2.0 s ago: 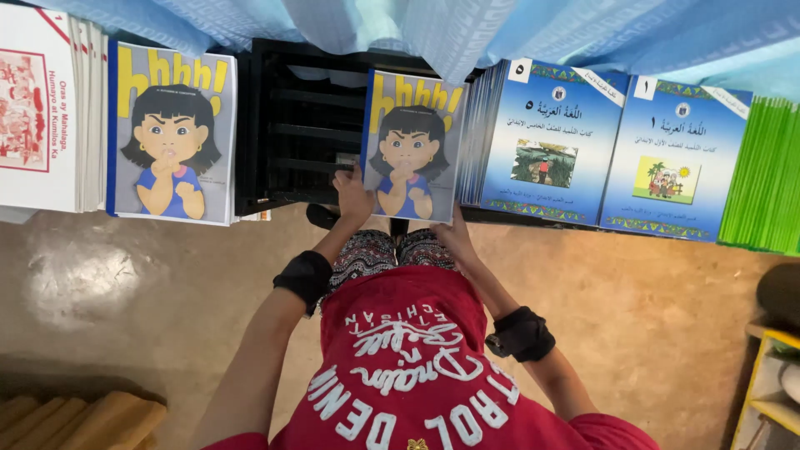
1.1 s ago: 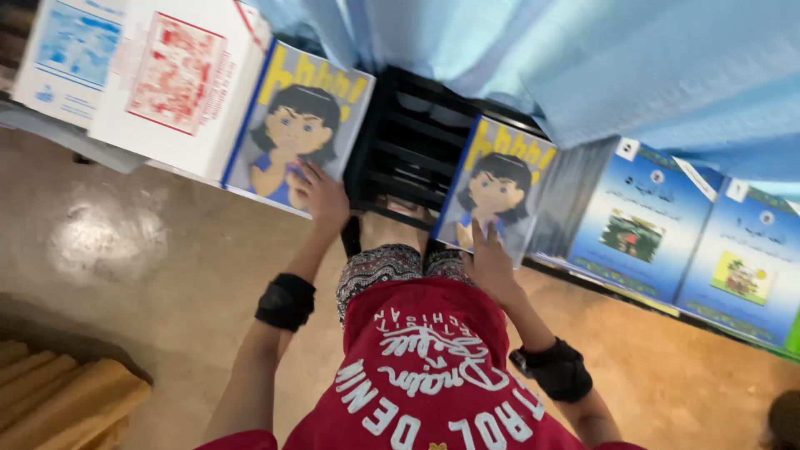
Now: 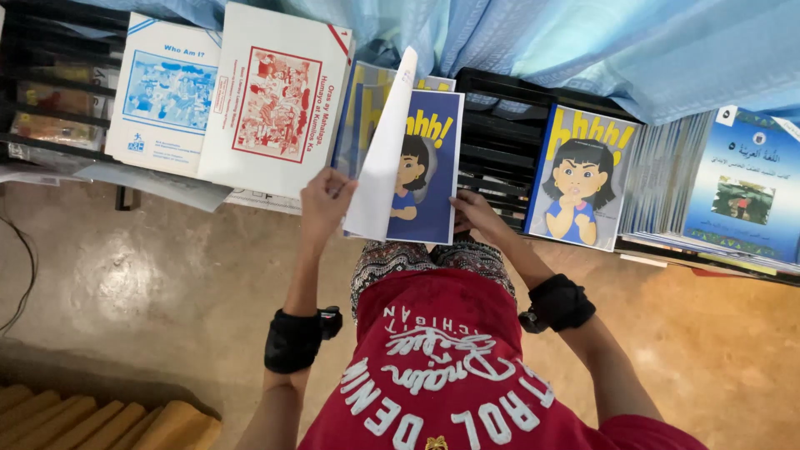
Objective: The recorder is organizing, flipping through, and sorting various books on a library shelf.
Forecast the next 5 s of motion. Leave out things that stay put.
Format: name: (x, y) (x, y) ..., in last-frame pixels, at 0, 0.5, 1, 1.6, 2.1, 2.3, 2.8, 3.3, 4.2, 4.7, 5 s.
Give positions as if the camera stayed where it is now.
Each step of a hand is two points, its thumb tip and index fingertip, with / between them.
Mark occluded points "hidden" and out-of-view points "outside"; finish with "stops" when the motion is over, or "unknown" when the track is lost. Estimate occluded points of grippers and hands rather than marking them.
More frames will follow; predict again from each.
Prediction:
grey "hhhh!" picture book with girl on cover: (406, 165) (409, 170) (414, 179) (431, 174) (425, 178) (434, 187) (431, 181) (430, 184) (466, 192) (549, 186) (604, 188)
left hand: (353, 182)/(345, 184) (375, 199)/(387, 179) (406, 194)/(406, 195) (378, 195)/(396, 179) (433, 190)/(425, 196) (412, 186)/(408, 186) (381, 182)/(383, 182) (357, 183)/(364, 188) (412, 185)/(420, 189) (442, 180)/(443, 178) (577, 213)/(578, 188)
right hand: (452, 197)/(445, 195) (440, 208)/(439, 198) (450, 214)/(447, 199) (469, 212)/(462, 199) (443, 210)/(457, 193) (464, 207)/(465, 184) (470, 207)/(463, 193) (470, 218)/(468, 202) (495, 218)/(487, 206) (550, 217)/(541, 206) (573, 220)/(566, 209)

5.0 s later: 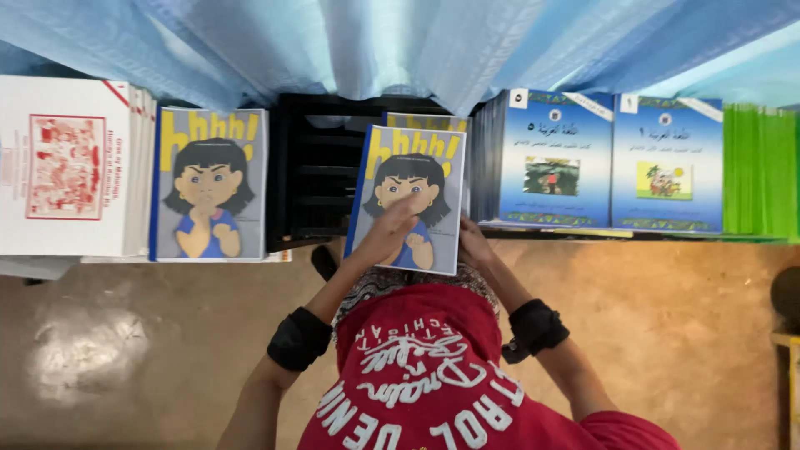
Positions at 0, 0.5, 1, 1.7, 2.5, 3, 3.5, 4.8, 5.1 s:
grey "hhhh!" picture book with girl on cover: (405, 199) (418, 184) stops
grey "hhhh!" picture book with girl on cover: (209, 184) (209, 184) (209, 184) (209, 184) (230, 197) (230, 207) (215, 205) (187, 200) (179, 180)
left hand: (418, 221)/(420, 194) (369, 231)/(367, 218) (371, 227)/(361, 201) (333, 213)/(316, 189) (289, 232)/(280, 221) (254, 211)/(259, 209) (134, 226)/(142, 221) (186, 222)/(199, 217) (104, 237)/(108, 225)
right hand: (447, 221)/(440, 211) (452, 225)/(443, 217) (449, 249)/(452, 231) (456, 243)/(456, 225) (357, 240)/(350, 225) (295, 190)/(299, 189) (347, 202)/(340, 185) (294, 196)/(282, 185) (323, 187)/(313, 174)

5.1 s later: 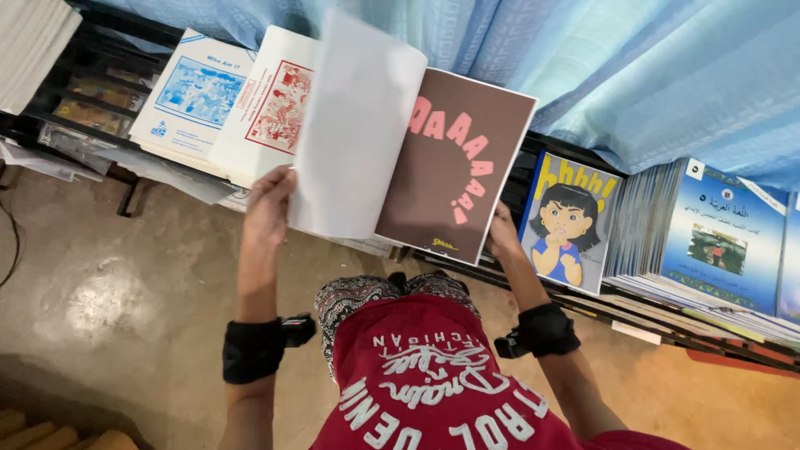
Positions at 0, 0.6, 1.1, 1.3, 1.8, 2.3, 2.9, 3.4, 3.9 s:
grey "hhhh!" picture book with girl on cover: (419, 153) (439, 188) (499, 235) (508, 244) (512, 236) (534, 225) (569, 235) stops
grey "hhhh!" picture book with girl on cover: (364, 162) (364, 162) (364, 162) (364, 162) (364, 162) (364, 162) (366, 186) (396, 202) (406, 205)
left hand: (298, 179)/(304, 171) (467, 240)/(468, 237) (458, 240)/(450, 218) (467, 245)/(463, 232) (470, 247)/(469, 220) (442, 211)/(440, 186) (390, 244)/(377, 222) (382, 236)/(391, 238) (382, 236)/(392, 237)
right hand: (476, 204)/(469, 190) (468, 233)/(467, 228) (526, 275)/(522, 259) (541, 274)/(534, 264) (538, 296)/(545, 279) (533, 293)/(535, 270) (432, 265)/(433, 241) (430, 206)/(407, 214) (426, 214)/(424, 218)

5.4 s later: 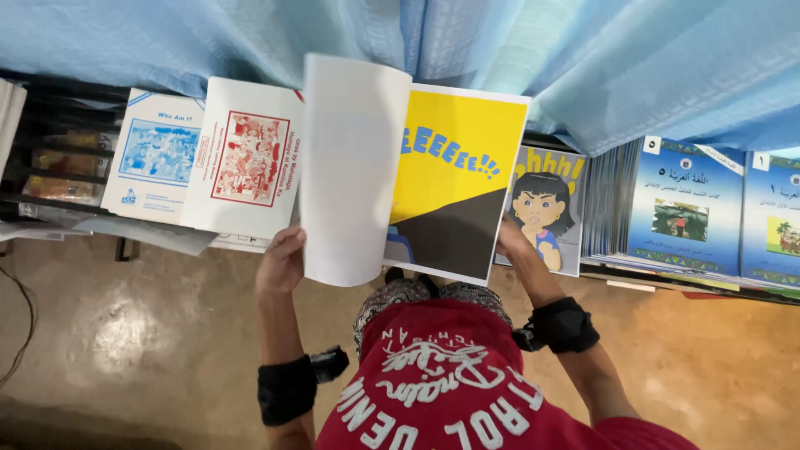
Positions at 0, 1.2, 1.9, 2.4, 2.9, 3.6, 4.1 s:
grey "hhhh!" picture book with girl on cover: (419, 179) (503, 192) (509, 231) (535, 211) (537, 212) (514, 211) (515, 213)
left hand: (302, 232)/(316, 222) (478, 250)/(488, 226) (459, 244)/(454, 232) (475, 227)/(460, 203) (469, 229)/(457, 202) (371, 214)/(349, 191) (367, 229)/(340, 215)
right hand: (478, 211)/(476, 201) (509, 220)/(493, 209) (536, 264)/(520, 261) (539, 281)/(546, 248) (525, 280)/(517, 246) (507, 263)/(499, 229) (442, 268)/(430, 227)

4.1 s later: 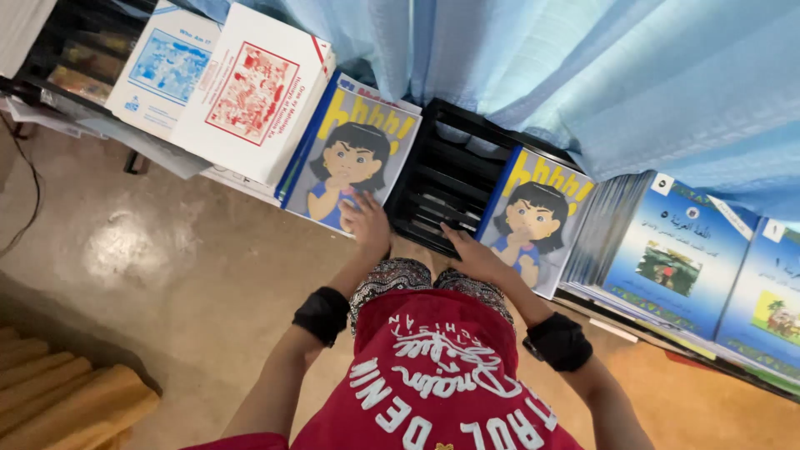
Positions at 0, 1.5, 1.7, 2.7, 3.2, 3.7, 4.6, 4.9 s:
grey "hhhh!" picture book with girl on cover: (351, 162) (379, 173) (387, 159) (383, 159) (375, 177) (400, 152) (548, 217) (567, 215)
left hand: (384, 209)/(360, 189) (329, 199)/(343, 202) (350, 200)/(359, 206) (359, 202)/(376, 201) (392, 214)/(380, 219) (303, 178)/(311, 183) (518, 252)/(508, 252) (539, 270)/(541, 269)
right hand: (449, 263)/(446, 220) (440, 208)/(436, 197) (446, 202)/(444, 191) (474, 192)/(458, 183) (463, 194)/(436, 187) (489, 219)/(509, 189) (527, 257)/(538, 235) (552, 259)/(548, 249)

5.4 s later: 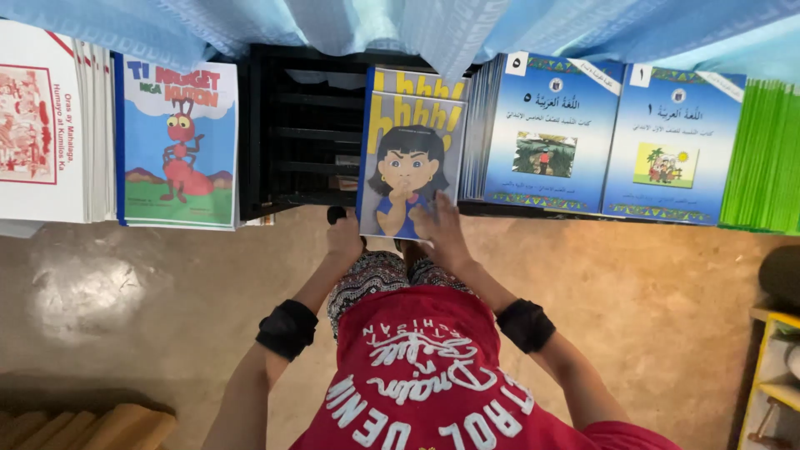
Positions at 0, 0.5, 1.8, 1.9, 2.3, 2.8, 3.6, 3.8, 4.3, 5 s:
grey "hhhh!" picture book with girl on cover: (410, 165) (406, 166) (378, 181) (374, 187) stops
picture book with red ant on cover: (176, 141) (176, 141) (176, 141) (176, 141) (190, 149) (222, 197) (201, 200) (187, 210) (214, 213) (220, 208)
left hand: (359, 237)/(347, 213) (354, 221)/(350, 205) (337, 202)/(336, 186) (296, 197)/(290, 172) (253, 194)/(234, 178) (264, 220)/(258, 217) (183, 239)/(178, 205) (256, 224)/(256, 224) (260, 223)/(260, 226) (158, 226)/(160, 225)
right hand: (417, 239)/(421, 203) (429, 231)/(417, 194) (438, 221)/(414, 192) (433, 226)/(412, 193) (390, 228)/(382, 199) (296, 224)/(296, 197) (295, 214)/(294, 193) (273, 238)/(264, 214) (294, 225)/(291, 214) (321, 206)/(316, 194)

